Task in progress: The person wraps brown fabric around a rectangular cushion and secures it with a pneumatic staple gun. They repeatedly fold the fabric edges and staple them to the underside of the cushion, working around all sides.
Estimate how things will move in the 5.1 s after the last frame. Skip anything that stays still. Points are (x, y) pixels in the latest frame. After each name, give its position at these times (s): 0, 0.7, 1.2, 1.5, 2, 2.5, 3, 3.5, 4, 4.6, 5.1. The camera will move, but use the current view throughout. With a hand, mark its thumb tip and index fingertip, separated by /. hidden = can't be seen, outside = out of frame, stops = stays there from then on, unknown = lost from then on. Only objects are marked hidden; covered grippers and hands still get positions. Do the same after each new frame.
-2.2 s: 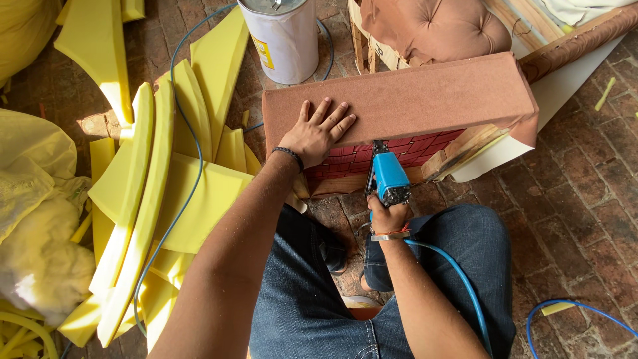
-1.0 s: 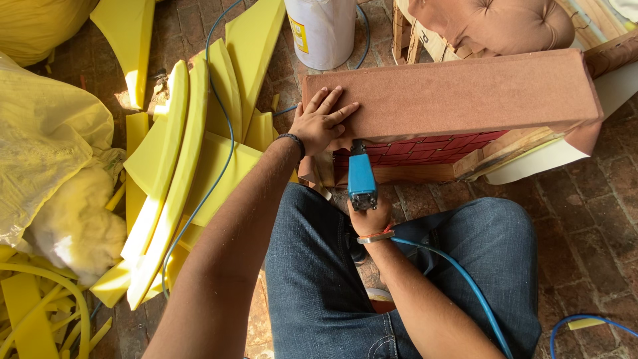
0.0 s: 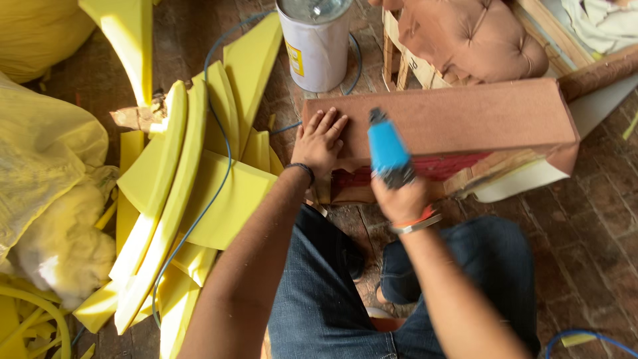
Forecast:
blue pneumatic staple gun: (389, 152) (488, 99) (491, 99) stops
left hand: (339, 144)/(344, 116) (340, 137)/(339, 115) (347, 194)/(326, 147) (219, 179)/(239, 171) (211, 220)/(216, 214) (224, 185)/(220, 163) (280, 169)/(252, 163) (331, 163)/(306, 134) (349, 198)/(351, 147) (355, 204)/(351, 149) (349, 190)/(342, 144)
right hand: (375, 169)/(383, 169) (477, 123)/(477, 94) (471, 130)/(483, 88) (386, 177)/(400, 131) (389, 187)/(405, 124) (390, 188)/(403, 127) (388, 190)/(402, 129) (386, 192)/(400, 131) stops

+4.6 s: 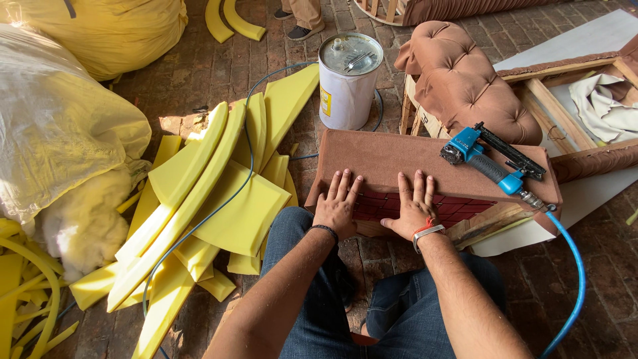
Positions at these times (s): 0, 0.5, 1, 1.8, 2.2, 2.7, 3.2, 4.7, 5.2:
rectangular cushion frame covered in brown fabric: (431, 172) (432, 170) (428, 169) (435, 171) (434, 172) (428, 171) (416, 172) (425, 191) (437, 166)
blue pneumatic staple gun: (488, 160) (488, 160) (488, 160) (488, 160) (488, 160) (488, 160) (484, 152) (480, 74) (480, 74)
left hand: (355, 227)/(359, 176) (351, 212)/(352, 169) (286, 186)/(260, 181) (294, 198)/(267, 176) (322, 191)/(320, 179) (395, 184)/(390, 158) (430, 162)/(420, 135) (427, 184)/(420, 154) (317, 210)/(290, 181)
right hand: (382, 225)/(403, 173) (384, 224)/(405, 172) (386, 222)/(408, 169) (384, 221)/(405, 171) (383, 220)/(402, 171) (391, 217)/(400, 180) (476, 178)/(490, 155) (506, 191)/(550, 174) (392, 211)/(411, 169)

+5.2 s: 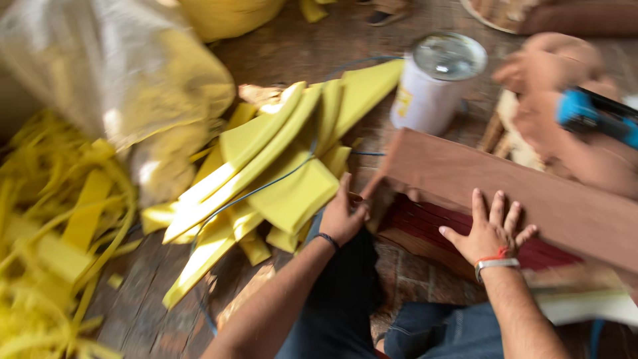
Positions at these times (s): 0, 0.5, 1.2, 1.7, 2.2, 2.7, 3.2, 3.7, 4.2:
rectangular cushion frame covered in brown fabric: (513, 199) (437, 178) (512, 210) (525, 193) (480, 143) (480, 198) (490, 193) (496, 201) (484, 196)
left hand: (366, 209)/(347, 173) (175, 182)/(126, 176) (391, 206)/(374, 167) (396, 204)/(386, 160) (475, 147)/(515, 132) (509, 239)/(553, 221) (404, 155)/(386, 119) (460, 244)/(478, 202) (458, 213)/(457, 200)
right hand: (444, 233)/(478, 195) (432, 216)/(457, 175) (485, 211)/(453, 209) (491, 195)/(480, 194) (598, 243)/(586, 224) (601, 238)/(578, 215) (557, 254)/(548, 252) (508, 247)/(524, 237) (476, 236)/(487, 211)

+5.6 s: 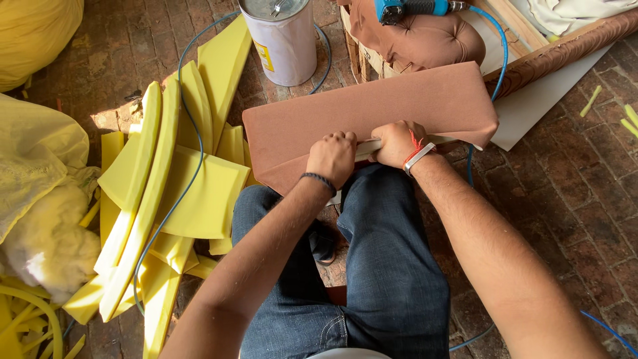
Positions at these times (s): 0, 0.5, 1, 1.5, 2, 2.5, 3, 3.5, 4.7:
rectangular cushion frame covered in brown fabric: (369, 122) (373, 132) (375, 142) (378, 136) (369, 144) (363, 114) (360, 113) (353, 115) (361, 109)
blue pneumatic staple gun: (409, 8) (409, 8) (409, 8) (409, 8) (409, 8) (409, 8) (409, 8) (406, 8) (373, 171)
left hand: (348, 148)/(346, 143) (358, 173)/(359, 167) (347, 133)/(342, 133) (395, 159)/(414, 132) (377, 168)/(388, 137) (364, 152)/(382, 107) (365, 146)/(381, 98) (365, 143)/(380, 100) (344, 135)/(373, 96)
right hand: (371, 158)/(378, 148) (382, 164)/(387, 167) (392, 175)/(388, 177) (382, 182)/(381, 183) (369, 188)/(369, 189) (371, 155)/(371, 156) (373, 136)/(380, 143) (395, 40)/outside (367, 179)/(376, 160)

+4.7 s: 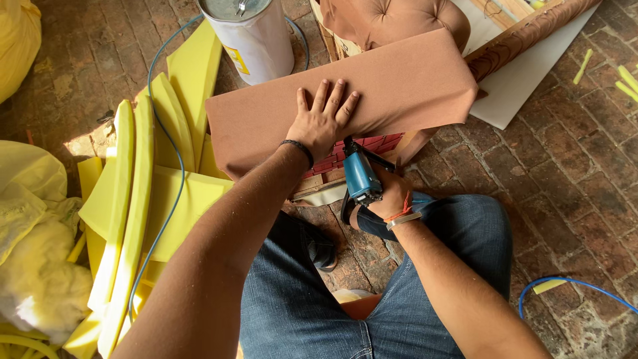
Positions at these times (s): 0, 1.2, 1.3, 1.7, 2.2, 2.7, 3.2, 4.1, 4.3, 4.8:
rectangular cushion frame covered in brown fabric: (344, 108) (336, 119) (338, 116) (336, 124) (342, 139) (337, 148) (343, 158) (335, 139) (331, 136) (323, 127)
blue pneumatic staple gun: (365, 175) outside stops
left hand: (329, 138)/(355, 93) (343, 136)/(359, 97) (347, 136)/(357, 97) (342, 140)/(360, 100) (407, 169)/(403, 117) (423, 140)/(417, 139) (350, 95)/(345, 110) (454, 140)/(476, 109) (454, 138)/(472, 91) (453, 114)/(462, 67)
right hand: (359, 182)/(367, 161) (366, 10)/outside (382, 23)/(386, 1) (457, 109)/(459, 112) (455, 136)/(456, 125) (429, 160)/(433, 127) (440, 162)/(443, 163) (460, 149)/(452, 149) (450, 140)/(444, 141) (443, 113)/(439, 121)

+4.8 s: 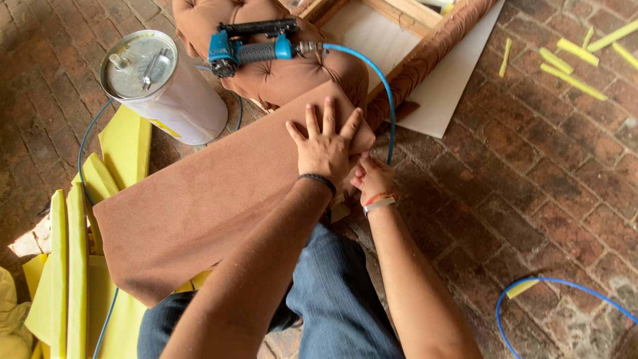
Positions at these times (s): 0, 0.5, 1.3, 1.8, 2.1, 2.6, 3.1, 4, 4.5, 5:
rectangular cushion frame covered in brown fabric: (237, 194) (232, 207) (234, 196) (235, 194) (234, 193) (241, 184) (239, 184) (251, 179) (241, 210) (256, 194)
blue pneumatic staple gun: (249, 48) (248, 45) (432, 177) (394, 186) (381, 190) (380, 191) (346, 209) (302, 239) (311, 111) (306, 119)
left hand: (363, 154)/(358, 108) (358, 159)/(355, 123) (365, 156)/(361, 111) (353, 149)/(359, 110) (340, 156)/(357, 111) (311, 183)/(325, 146) (300, 203)/(323, 144) (249, 226)/(264, 158) (199, 209)/(171, 179) (196, 263)/(190, 229)
right hand: (362, 148)/(361, 156) (261, 82)/(254, 45) (413, 187)/(426, 181) (378, 194)/(383, 185) (369, 197)/(375, 188) (364, 201)/(371, 199) (338, 216)/(349, 218) (304, 244)/(311, 228) (313, 137)/(305, 83) (311, 140)/(297, 102)

